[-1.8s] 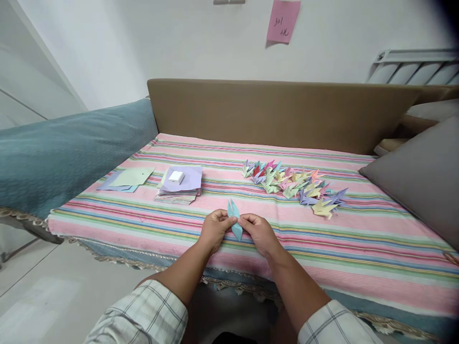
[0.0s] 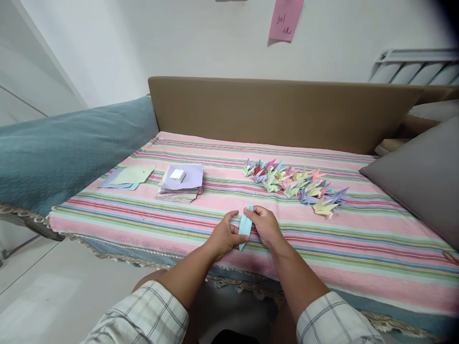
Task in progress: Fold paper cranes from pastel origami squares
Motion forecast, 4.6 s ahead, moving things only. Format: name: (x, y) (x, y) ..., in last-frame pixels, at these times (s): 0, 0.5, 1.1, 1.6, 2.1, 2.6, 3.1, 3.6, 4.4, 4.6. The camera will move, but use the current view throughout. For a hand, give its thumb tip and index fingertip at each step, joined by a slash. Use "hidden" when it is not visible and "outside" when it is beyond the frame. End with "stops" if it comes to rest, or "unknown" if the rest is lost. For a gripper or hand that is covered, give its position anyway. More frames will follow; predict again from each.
left hand: (253, 238)/(240, 215) (248, 250)/(253, 235) (250, 262)/(251, 234) (250, 262)/(251, 235) (252, 262)/(250, 234) (251, 261)/(250, 234) (251, 262)/(251, 234) (245, 247)/(252, 229) (241, 226)/(246, 227) (241, 224)/(244, 226)
right hand: (245, 209)/(248, 216) (239, 214)/(244, 219) (243, 210)/(246, 205) (245, 210)/(239, 208) (243, 209)/(240, 212) (252, 204)/(246, 201) (252, 213)/(243, 208) (254, 228)/(246, 224) (248, 238)/(245, 229) (246, 235)/(246, 230)

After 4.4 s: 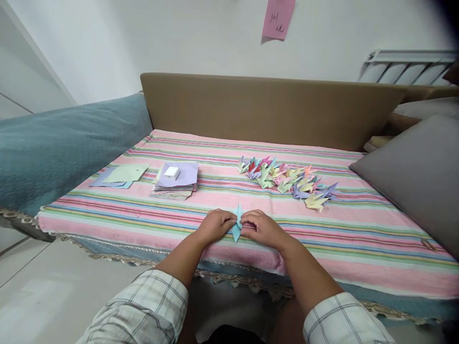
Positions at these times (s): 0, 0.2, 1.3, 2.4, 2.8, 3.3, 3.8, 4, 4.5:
left hand: (235, 222)/(240, 222) (235, 219)/(239, 221) (234, 218)/(234, 221) (234, 218)/(233, 222) (234, 219)/(235, 213) (235, 219)/(236, 215) (236, 222)/(235, 215) (236, 221)/(234, 214) (241, 216)/(230, 212)
right hand: (242, 233)/(239, 225) (240, 230)/(240, 225) (242, 219)/(244, 224) (241, 213)/(242, 219) (242, 214)/(243, 220) (242, 216)/(241, 217) (243, 215)/(241, 209) (242, 215)/(239, 206) (240, 212)/(240, 211)

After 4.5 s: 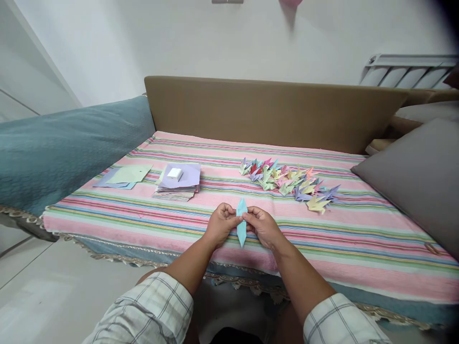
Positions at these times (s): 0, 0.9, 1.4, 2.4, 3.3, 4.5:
left hand: (244, 217)/(232, 213) (238, 210)/(239, 214) (236, 223)/(236, 221) (238, 226)/(235, 231) (237, 223)/(235, 224) (237, 223)/(237, 217)
right hand: (243, 214)/(242, 213) (241, 215)/(239, 211) (242, 223)/(237, 222) (243, 225)/(242, 226) (242, 219)/(245, 227) (242, 220)/(240, 220)

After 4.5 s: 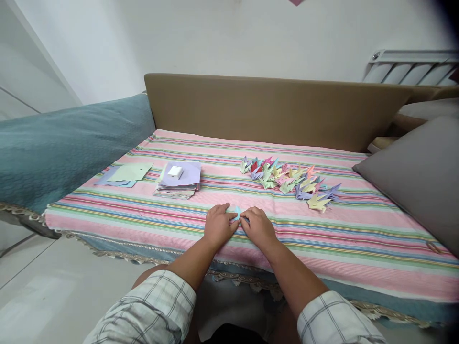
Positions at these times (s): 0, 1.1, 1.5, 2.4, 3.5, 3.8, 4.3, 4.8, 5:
light blue origami paper: (237, 216) (237, 215) (240, 214) (239, 206) (241, 208) (242, 208) (240, 211) stops
right hand: (243, 218)/(240, 218) (242, 221)/(241, 211) (243, 218)/(243, 213) (241, 213)/(246, 211) (243, 210)/(243, 212) (245, 211)/(244, 212) (241, 212)/(243, 215) stops

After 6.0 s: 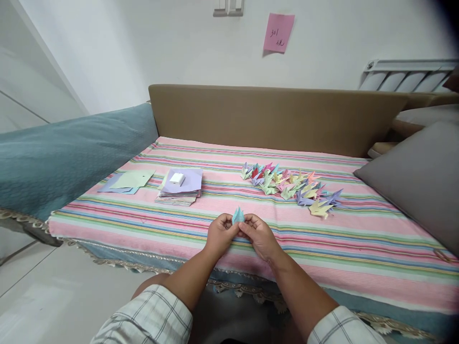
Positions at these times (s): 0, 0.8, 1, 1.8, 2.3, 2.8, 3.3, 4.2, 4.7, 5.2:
light blue origami paper: (238, 217) (244, 215) (244, 217) (246, 220) (245, 220) (243, 222) (242, 220) (241, 223) (237, 226) (239, 230)
left hand: (243, 223)/(236, 225) (245, 225)/(239, 223) (246, 227)/(238, 225) (240, 223)/(241, 220) (242, 226)/(241, 225) (241, 226)/(236, 229) (242, 223)/(234, 227) (244, 226)/(233, 230) (243, 224)/(235, 230) (246, 230)/(238, 235)
right hand: (242, 223)/(241, 221) (244, 220)/(245, 221) (243, 223)/(242, 219) (244, 225)/(242, 221) (243, 227)/(240, 224) (241, 230)/(240, 227) (239, 230)/(239, 227) (236, 233)/(236, 229) (235, 234)/(238, 231) (245, 227)/(242, 223)

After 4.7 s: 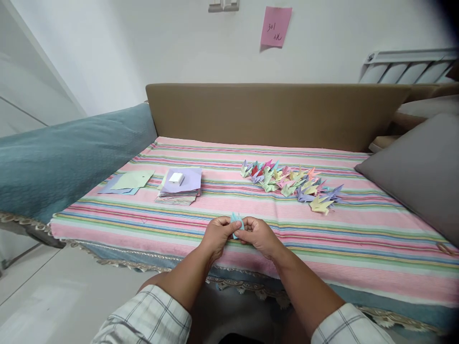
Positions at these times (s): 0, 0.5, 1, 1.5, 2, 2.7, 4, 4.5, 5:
right hand: (235, 232)/(238, 229) (245, 225)/(242, 221) (243, 223)/(243, 221) (243, 222)/(245, 223) (241, 225)/(241, 225) (243, 221)/(242, 223) (247, 216)/(247, 220) (238, 225)/(241, 229) (232, 235)/(235, 237)

